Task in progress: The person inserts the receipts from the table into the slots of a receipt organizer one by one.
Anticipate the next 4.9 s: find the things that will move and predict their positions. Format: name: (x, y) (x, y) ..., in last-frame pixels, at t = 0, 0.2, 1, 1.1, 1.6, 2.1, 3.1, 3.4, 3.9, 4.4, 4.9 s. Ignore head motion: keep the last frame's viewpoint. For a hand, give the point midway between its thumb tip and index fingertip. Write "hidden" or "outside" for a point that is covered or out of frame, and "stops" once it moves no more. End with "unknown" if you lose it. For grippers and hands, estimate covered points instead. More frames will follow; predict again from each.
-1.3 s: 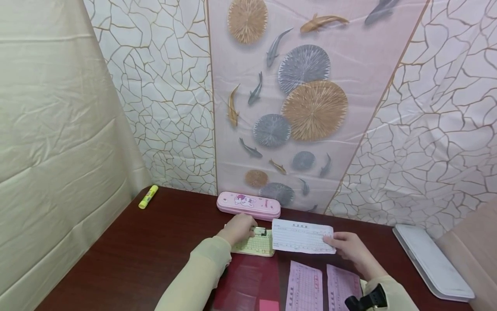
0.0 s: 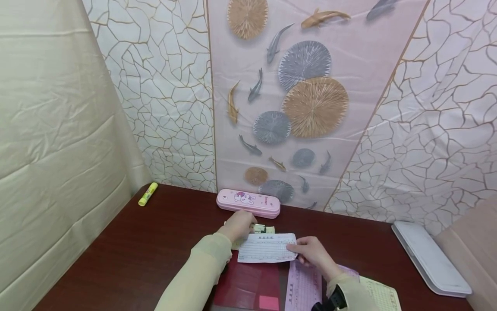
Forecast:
white receipt: (266, 248) (261, 248) (254, 248) (254, 248) (253, 248) (253, 248) (252, 249) (253, 248) (254, 243) stops
right hand: (293, 247) (287, 248) (277, 246) (276, 245) (273, 248) (273, 247) (272, 248) (271, 247) stops

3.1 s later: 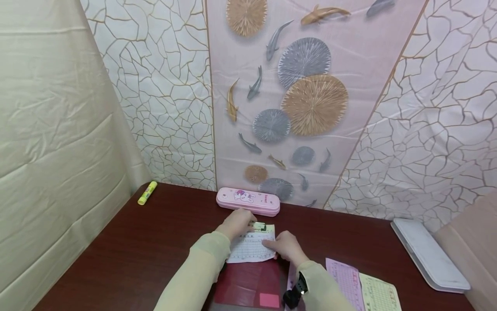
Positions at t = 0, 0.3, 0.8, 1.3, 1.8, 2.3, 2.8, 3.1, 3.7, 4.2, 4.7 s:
white receipt: (252, 247) (253, 247) (254, 241) (254, 239) stops
right hand: (272, 246) (271, 245) (271, 242) (271, 241) (272, 241) (272, 240) (273, 242) (276, 247) (286, 245) (298, 251) (309, 259)

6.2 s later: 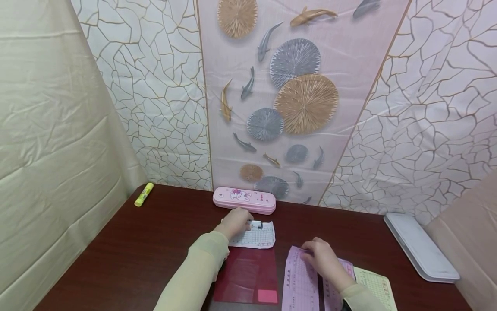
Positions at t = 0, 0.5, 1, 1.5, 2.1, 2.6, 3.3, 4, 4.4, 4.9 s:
pink receipt: (301, 280) (302, 280) (312, 281) (305, 268) (284, 251) (270, 242) (254, 240) (249, 243) stops
right hand: (305, 251) (314, 251) (328, 250) (327, 245) (310, 239) (297, 236) (279, 236) (273, 243) stops

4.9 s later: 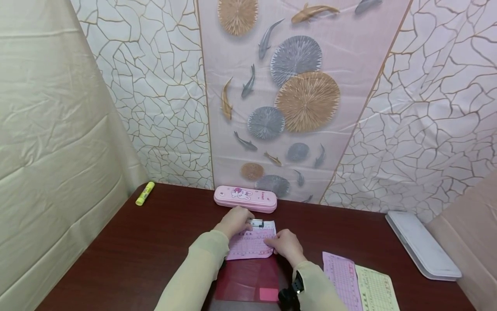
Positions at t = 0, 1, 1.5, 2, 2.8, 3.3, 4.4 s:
pink receipt: (251, 244) (251, 244) (253, 239) (254, 236) stops
right hand: (274, 243) (271, 245) (272, 241) (272, 239) (272, 239) (272, 239) (288, 236)

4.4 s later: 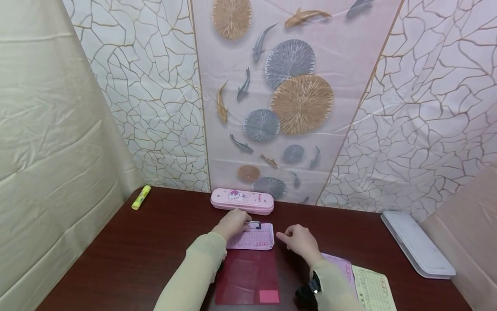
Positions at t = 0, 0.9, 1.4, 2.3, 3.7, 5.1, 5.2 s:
pink receipt: (343, 270) (343, 270) (343, 270) (334, 284) (325, 275) (290, 256) (286, 256)
right hand: (285, 237) (316, 251) (333, 258) (336, 261) (348, 257) (316, 246) (313, 246)

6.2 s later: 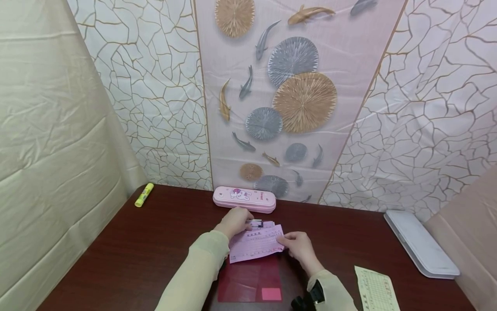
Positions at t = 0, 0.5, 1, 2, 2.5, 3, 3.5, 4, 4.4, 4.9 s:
right hand: (283, 238) (276, 238) (272, 244) (269, 242) (269, 240) (269, 239) (269, 238) (269, 238) (274, 242) (280, 243)

